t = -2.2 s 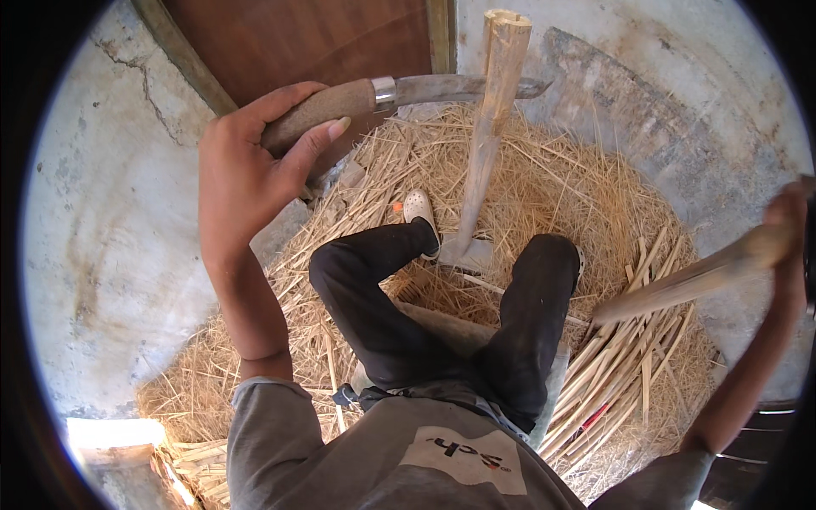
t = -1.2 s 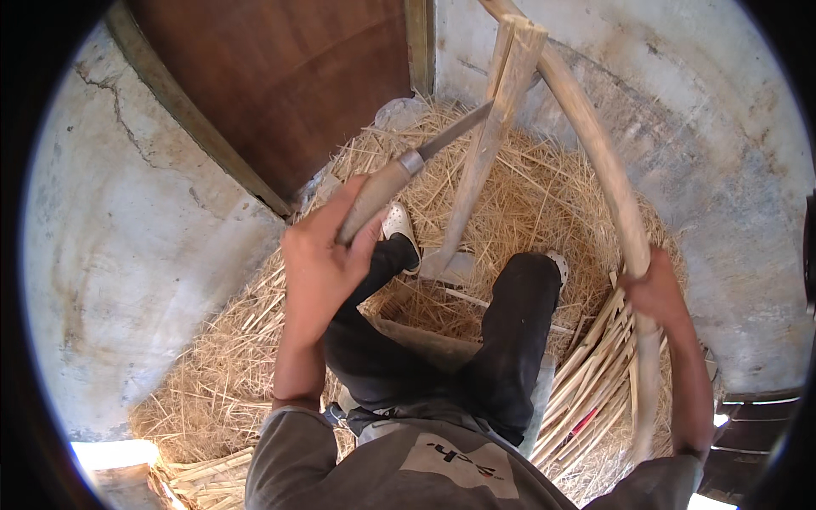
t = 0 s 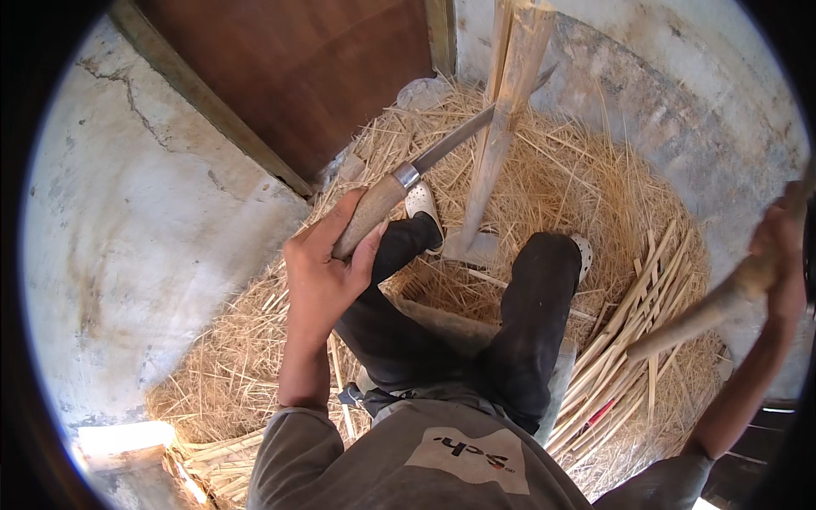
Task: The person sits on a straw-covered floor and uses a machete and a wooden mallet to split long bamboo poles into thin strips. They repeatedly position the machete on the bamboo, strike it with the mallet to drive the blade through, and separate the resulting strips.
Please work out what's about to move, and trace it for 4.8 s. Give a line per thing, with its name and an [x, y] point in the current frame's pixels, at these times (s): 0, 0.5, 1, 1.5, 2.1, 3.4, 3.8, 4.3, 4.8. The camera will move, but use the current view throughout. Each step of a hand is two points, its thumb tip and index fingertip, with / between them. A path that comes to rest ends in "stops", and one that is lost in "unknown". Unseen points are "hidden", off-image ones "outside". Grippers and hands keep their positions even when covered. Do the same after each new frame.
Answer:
machete with wooden handle: [427, 159] [410, 165] [417, 161] [424, 177] [431, 176] [447, 147] [449, 176] [467, 167] [449, 199]
long curved wooden mallet stick: [752, 280] [755, 223] [627, 231] [613, 228] [606, 223] [751, 292] [611, 308] [762, 332] [596, 300]
bamboo pole: [498, 134] [469, 127] [470, 124] [482, 128] [484, 125] [514, 128] [529, 148] [547, 140] [527, 150]
left hand: [380, 228]/[364, 192] [362, 232]/[349, 201] [375, 226]/[360, 194] [383, 228]/[371, 197] [397, 230]/[386, 202] [388, 167]/[375, 165] [391, 185]/[378, 183] [403, 188]/[392, 179] [391, 222]/[377, 217]
right hand: [748, 225]/[755, 206] [719, 255]/[733, 221] [630, 290]/[642, 256] [619, 278]/[630, 250] [625, 256]/[642, 231] [686, 352]/[700, 326] [602, 385]/[609, 372] [677, 383]/[695, 362] [568, 396]/[583, 373]

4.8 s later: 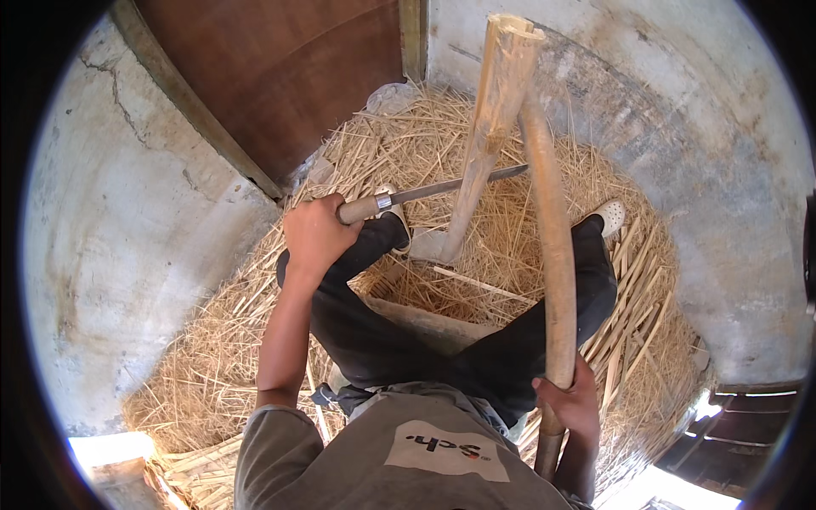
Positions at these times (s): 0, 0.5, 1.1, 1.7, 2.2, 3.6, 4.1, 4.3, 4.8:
machete with wooden handle: [411, 195] [411, 187] [414, 191] [416, 213] [414, 212] [415, 217] [419, 231] stops
long curved wooden mallet stick: [558, 287] [729, 322] [741, 324] [739, 321] [627, 280] [693, 248] [618, 268] [665, 235] [679, 247]
left hand: [355, 218]/[341, 213] [354, 212]/[341, 206] [358, 211]/[344, 213] [363, 230]/[348, 231] [356, 228]/[348, 227] [374, 250]/[365, 246] [385, 261]/[376, 257] [383, 261]/[374, 257] [390, 264]/[376, 262]
right hand: [538, 382]/[551, 359] [634, 355]/[654, 339] [687, 328]/[708, 293] [685, 332]/[697, 299] [615, 358]/[629, 333] [629, 304]/[643, 286] [601, 327]/[612, 311] [595, 298]/[602, 299] [621, 297]/[638, 286]

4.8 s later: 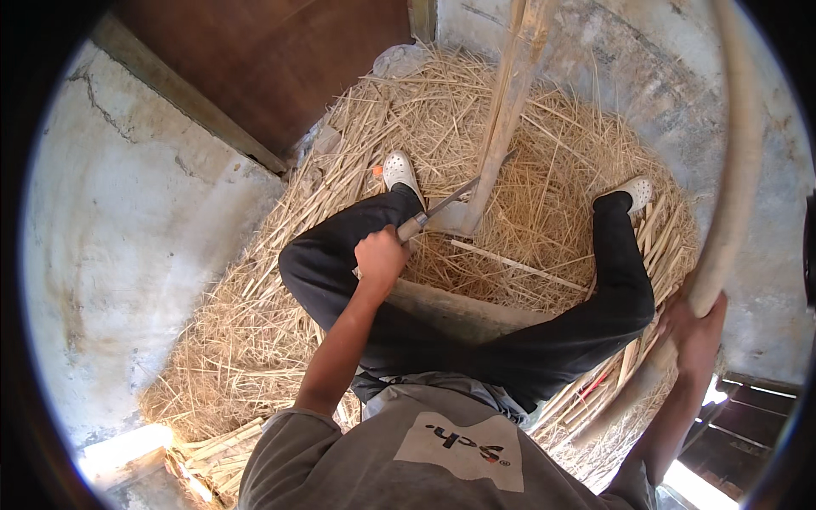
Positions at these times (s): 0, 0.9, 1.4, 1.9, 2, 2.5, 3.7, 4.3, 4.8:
machete with wooden handle: [439, 207] [433, 226] [433, 225] [432, 224] [430, 223] [431, 219] [433, 207] stops
long curved wooden mallet stick: [720, 249] [542, 280] [667, 219] [668, 234] [669, 211] [630, 231] [544, 284] [601, 241] [699, 207]
bamboo pole: [506, 117] [509, 128] [498, 125] [491, 122] [485, 120] [481, 116] [482, 108] [496, 111] [510, 112]
left hand: [406, 241]/[392, 239] [399, 250]/[390, 249] [392, 251]/[388, 254] [390, 252]/[386, 253] [390, 250]/[385, 251] [389, 248]/[384, 248] [392, 232]/[385, 228] stops
right hand: [658, 296]/[674, 283] [544, 306]/[554, 302] [614, 259]/[619, 262] [632, 273]/[638, 265] [621, 256]/[626, 253] [617, 283]/[623, 276] [554, 324]/[563, 314] [580, 292]/[588, 288] [655, 257]/[658, 257]

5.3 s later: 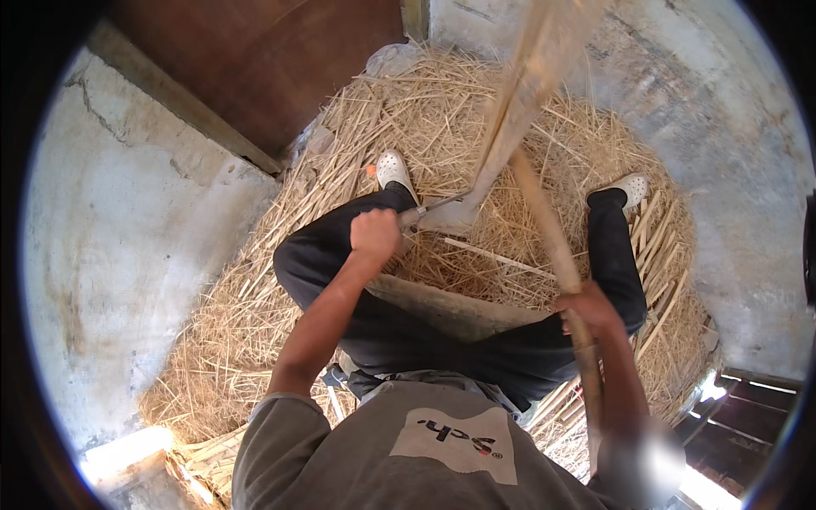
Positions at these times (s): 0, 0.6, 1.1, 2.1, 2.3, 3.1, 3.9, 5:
machete with wooden handle: [432, 207] [406, 206] [407, 213] [404, 205] [411, 196] [408, 199] [396, 208] [424, 226]
long curved wooden mallet stick: [565, 268] [642, 233] [727, 246] [508, 257] [550, 248] [576, 229] [659, 208] [658, 346]
bamboo pole: [519, 112] [456, 106] [463, 111] [453, 104] [463, 90] [446, 87] [428, 109] [497, 109]
left hand: [388, 228]/[385, 227] [360, 224]/[356, 223] [363, 231]/[359, 231] [365, 223]/[361, 224] [367, 216]/[363, 216] [366, 218]/[360, 214] [353, 226]/[348, 225] [419, 248]/[408, 243]
right hand: [558, 304]/[562, 297] [605, 297]/[613, 279] [660, 297]/[672, 280] [513, 284]/[520, 280] [544, 273]/[547, 271] [566, 263]/[568, 255] [636, 219]/[645, 205] [619, 365]/[631, 364]

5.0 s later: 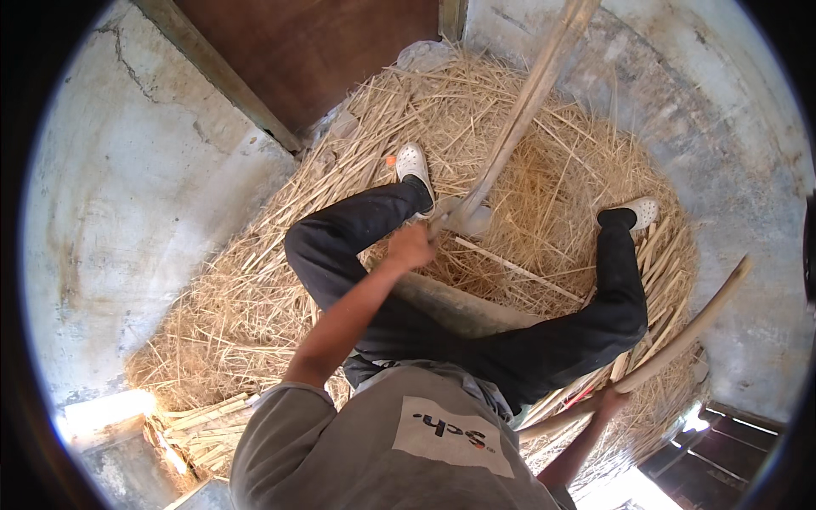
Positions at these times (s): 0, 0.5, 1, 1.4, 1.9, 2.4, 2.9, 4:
machete with wooden handle: [440, 221] [450, 231] [539, 239] [577, 260] [533, 296] [535, 287] [547, 236] [552, 247]
bamboo pole: [523, 117] [495, 159] [485, 161] [485, 161] [496, 143] [505, 105] [526, 102] [572, 128]
left hand: [433, 241]/[421, 235] [440, 256]/[427, 252] [535, 286]/[521, 273] [537, 302]/[540, 275] [492, 174]/[474, 164] [493, 151]/[487, 143] [522, 183]/[517, 167] [647, 19]/[617, 12]
right hand: [611, 381]/[623, 382] [551, 394]/[552, 402] [600, 332]/[620, 331] [553, 279]/[545, 284] [528, 289]/[530, 298] [529, 281]/[529, 290] [532, 247]/[544, 244] [613, 63]/[619, 20]

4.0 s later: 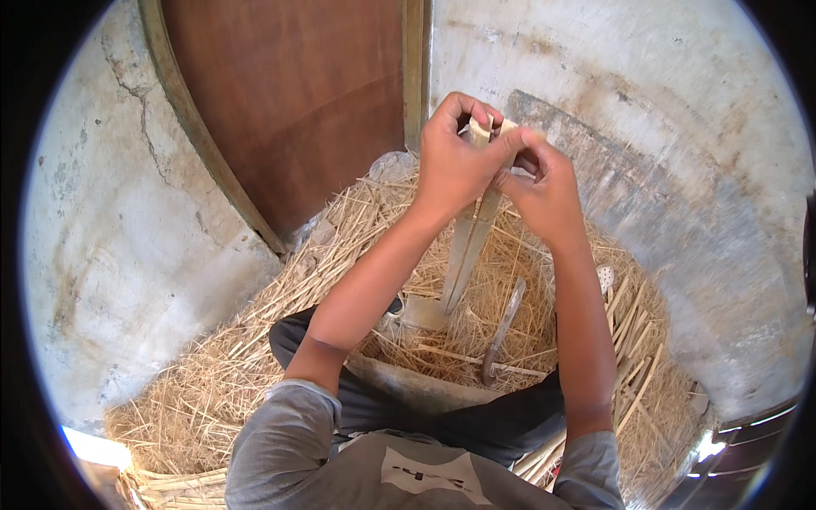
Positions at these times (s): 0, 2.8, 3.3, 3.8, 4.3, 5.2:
machete with wooden handle: [502, 331] [502, 331] [502, 331] [502, 331] [502, 327] [563, 215]
bamboo pole: [474, 223] [462, 203] [467, 200] [464, 202] [454, 214] [455, 216]
left hand: [515, 122]/[491, 126] [469, 69]/[472, 71] [496, 132]/[487, 145] [500, 177]/[489, 179] [490, 187]/[480, 191] [442, 149]/[479, 176]

